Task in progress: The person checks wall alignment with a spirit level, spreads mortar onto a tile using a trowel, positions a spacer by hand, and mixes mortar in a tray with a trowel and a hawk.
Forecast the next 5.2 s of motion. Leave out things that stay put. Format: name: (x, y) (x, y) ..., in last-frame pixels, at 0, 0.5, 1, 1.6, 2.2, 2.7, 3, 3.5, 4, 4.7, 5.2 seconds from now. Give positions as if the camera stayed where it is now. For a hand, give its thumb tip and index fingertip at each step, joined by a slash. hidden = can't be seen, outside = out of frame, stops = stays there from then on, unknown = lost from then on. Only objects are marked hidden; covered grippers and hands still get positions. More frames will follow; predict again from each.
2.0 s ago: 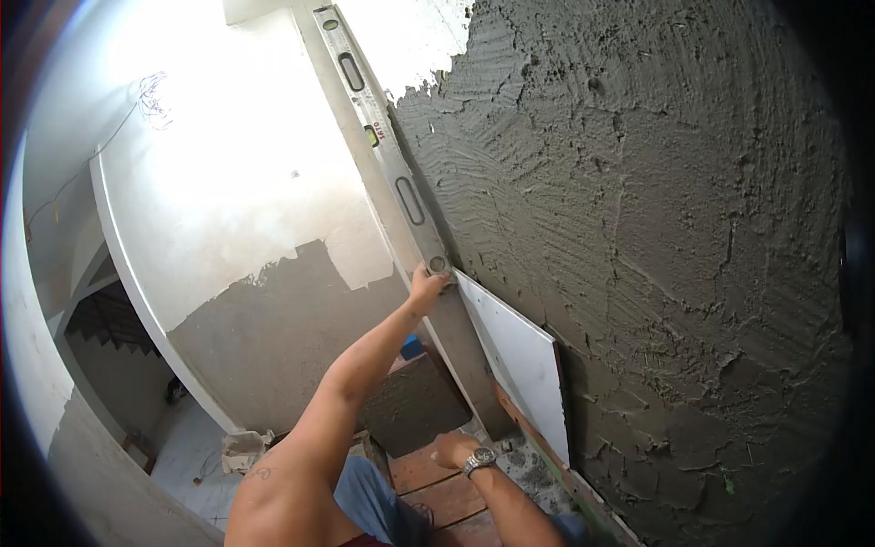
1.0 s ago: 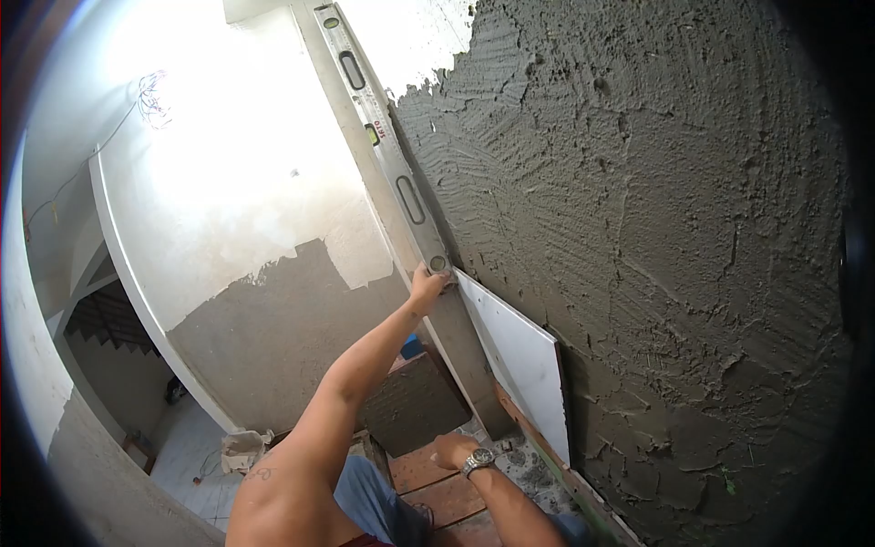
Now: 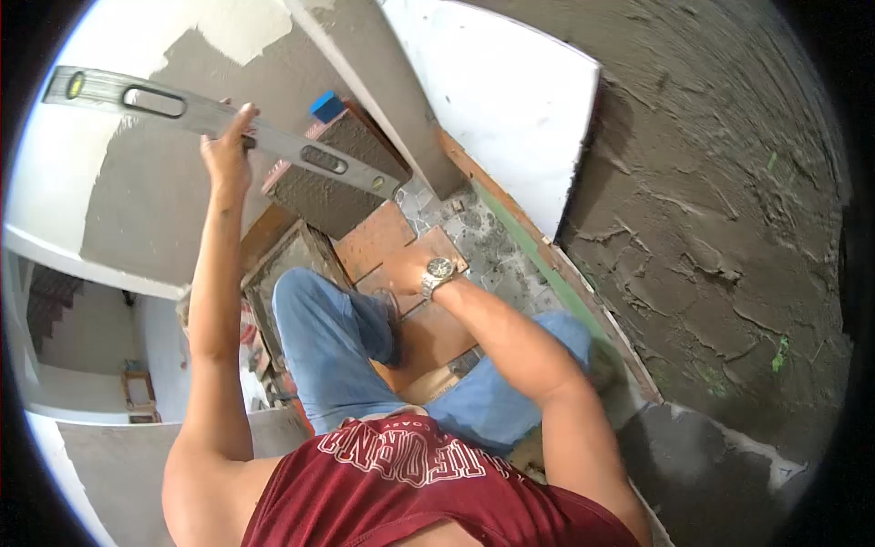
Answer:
silver spirit level: (260, 134) (328, 144) (339, 139) (343, 156) stops
left hand: (249, 111)/(234, 102) (312, 100)/(286, 102) (344, 133)/(308, 124) (358, 196)/(349, 177) (364, 194)/(359, 176) (376, 215)/(375, 194) (377, 214)/(380, 200) (323, 236)/(320, 239) (358, 228)/(356, 228) (381, 167)/(385, 163) outside/(422, 7)
right hand: (404, 279)/(405, 276) (423, 254)/(438, 248) (389, 222)/(398, 213) unknown

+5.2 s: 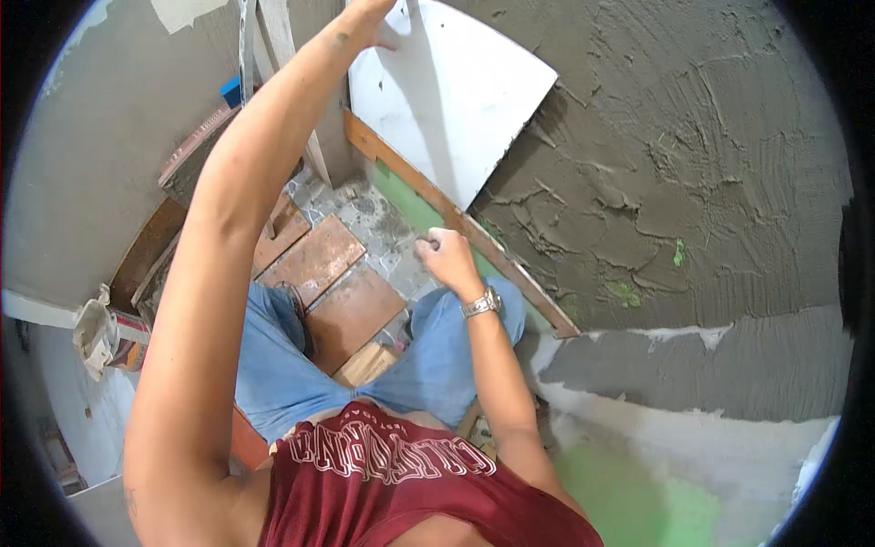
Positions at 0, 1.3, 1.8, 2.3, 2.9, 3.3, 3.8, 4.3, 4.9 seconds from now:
white marble-pattern tile: (448, 96) (353, 161) (289, 234) (143, 364) (171, 381) (154, 372) (144, 348) (148, 338) (148, 336)
left hand: outside/(392, 0) (294, 101)/(302, 93) (204, 280)/(208, 255) (114, 426)/(108, 415) (145, 415)/(135, 405) (128, 390)/(124, 381) (107, 343)/(110, 343) (108, 331)/(112, 330) (110, 338)/(110, 349)
right hand: (420, 243)/(426, 247) (459, 199)/(444, 185) (412, 226)/(397, 205) (193, 272)/(176, 275) (212, 316)/(208, 349) (176, 296)/(195, 308) (228, 231)/(235, 235) (214, 367)/(221, 356) (198, 382)/(211, 376)

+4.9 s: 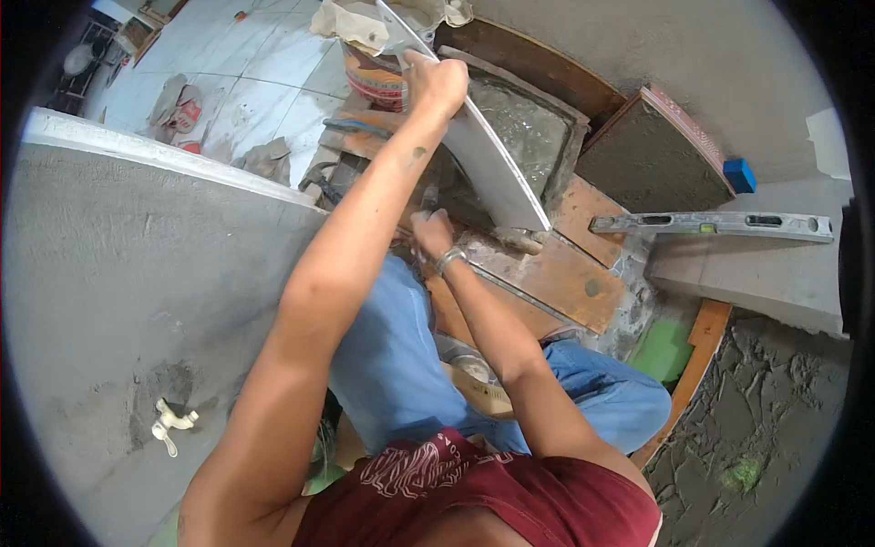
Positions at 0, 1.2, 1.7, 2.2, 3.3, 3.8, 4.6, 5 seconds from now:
white marble-pattern tile: (481, 150) (427, 179) (424, 184) (436, 177) (421, 166) (438, 171) (419, 150) (434, 160)
mortar trowel: (432, 191) (523, 301) (490, 247) (531, 190) (472, 208) (515, 171) (452, 175) (456, 151)
left hand: (446, 71)/(412, 64) (361, 115)/(406, 100) (370, 120)/(402, 116) (371, 110)/(401, 107) (353, 115)/(391, 101) (366, 108)/(394, 99) (365, 106)/(410, 93) (365, 105)/(395, 108)
right hand: (414, 214)/(425, 223) (538, 385)/(554, 365) (500, 311)/(513, 302) (541, 223)/(551, 227) (494, 247)/(507, 259) (531, 192)/(536, 209) (478, 218)/(501, 240) (467, 168)/(478, 194)

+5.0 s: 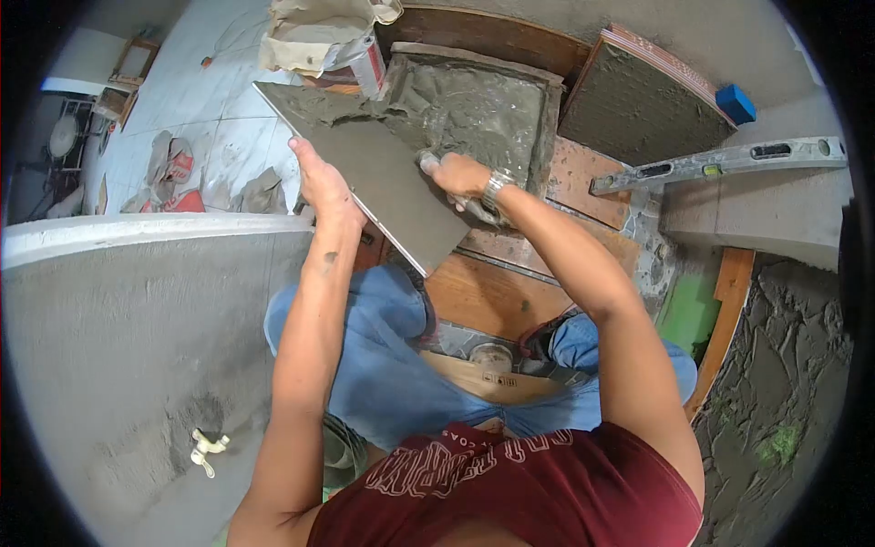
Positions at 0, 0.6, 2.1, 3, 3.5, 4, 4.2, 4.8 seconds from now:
white marble-pattern tile: (379, 170) (395, 165) (402, 150) (423, 159) (423, 140) (435, 134) (412, 133) (426, 146)
mortar trowel: (417, 148) (480, 123) (419, 112) (404, 76) (421, 60) (473, 97) (447, 76) (475, 118)
left hand: (293, 140)/(331, 129) (356, 144)/(322, 103) (370, 136)/(335, 84) (403, 121)/(359, 53) (396, 127)/(368, 67) (394, 123)/(364, 64) (393, 113)/(363, 56) (385, 134)/(356, 75)
right hand: (425, 164)/(447, 187) (480, 153)/(498, 170) (429, 135)/(443, 148) (426, 105)/(441, 152) (421, 76)/(429, 103) (472, 108)/(476, 127) (458, 104)/(463, 142) (481, 132)/(487, 149)

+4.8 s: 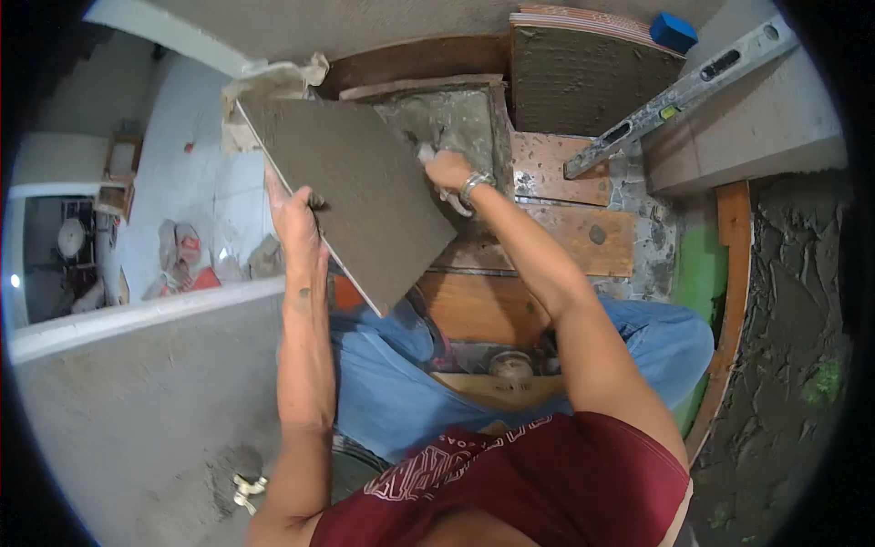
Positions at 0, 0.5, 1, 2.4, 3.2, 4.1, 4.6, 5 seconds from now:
white marble-pattern tile: (355, 191) (342, 228) (364, 246) (381, 288) (329, 243) (385, 288) (432, 291) (443, 287)
mortar trowel: (417, 145) (447, 213) (465, 196) (489, 236) (279, 84) (528, 194) (474, 214) (497, 240)
left hand: (314, 194)/(281, 151) (318, 192)/(280, 151) (314, 199)/(271, 160) (365, 285)/(312, 233) (346, 300)/(312, 248) (338, 282)/(307, 258) (361, 270)/(323, 251) (380, 297)/(372, 273)
right hand: (424, 156)/(438, 169) (456, 246)/(475, 256) (465, 221)/(477, 234) (519, 238)/(531, 234) (342, 113)/(393, 108) (537, 231)/(551, 224) (490, 233)/(497, 222) (694, 74)/(713, 88)

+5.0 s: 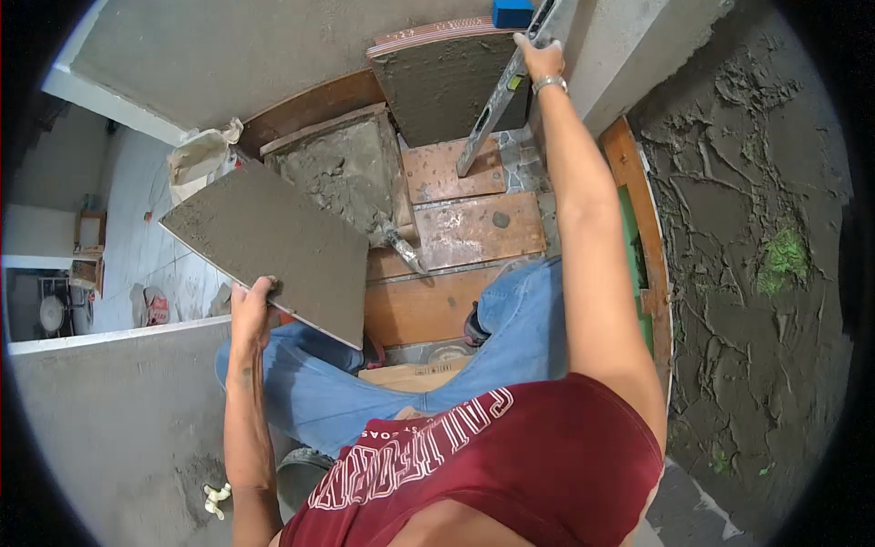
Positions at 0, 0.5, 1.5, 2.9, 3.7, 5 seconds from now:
silver spirit level: (511, 77) (583, 89) (738, 208) (637, 77) (162, 161) (229, 492)
white marble-pattern tile: (280, 246) (314, 286) (495, 117) (466, 74) (268, 316) (268, 316)
left hand: (270, 281)/(266, 267) (226, 280)/(232, 271) (468, 77)/(460, 92) (458, 31)/(457, 50) (257, 407)/(270, 409) (327, 398)/(325, 398)
right hand: (515, 37)/(549, 43) (606, 49)/(613, 54) (801, 207)/(816, 188) (648, 51)/(654, 53) (130, 101)/(83, 136) (242, 447)/(236, 440)

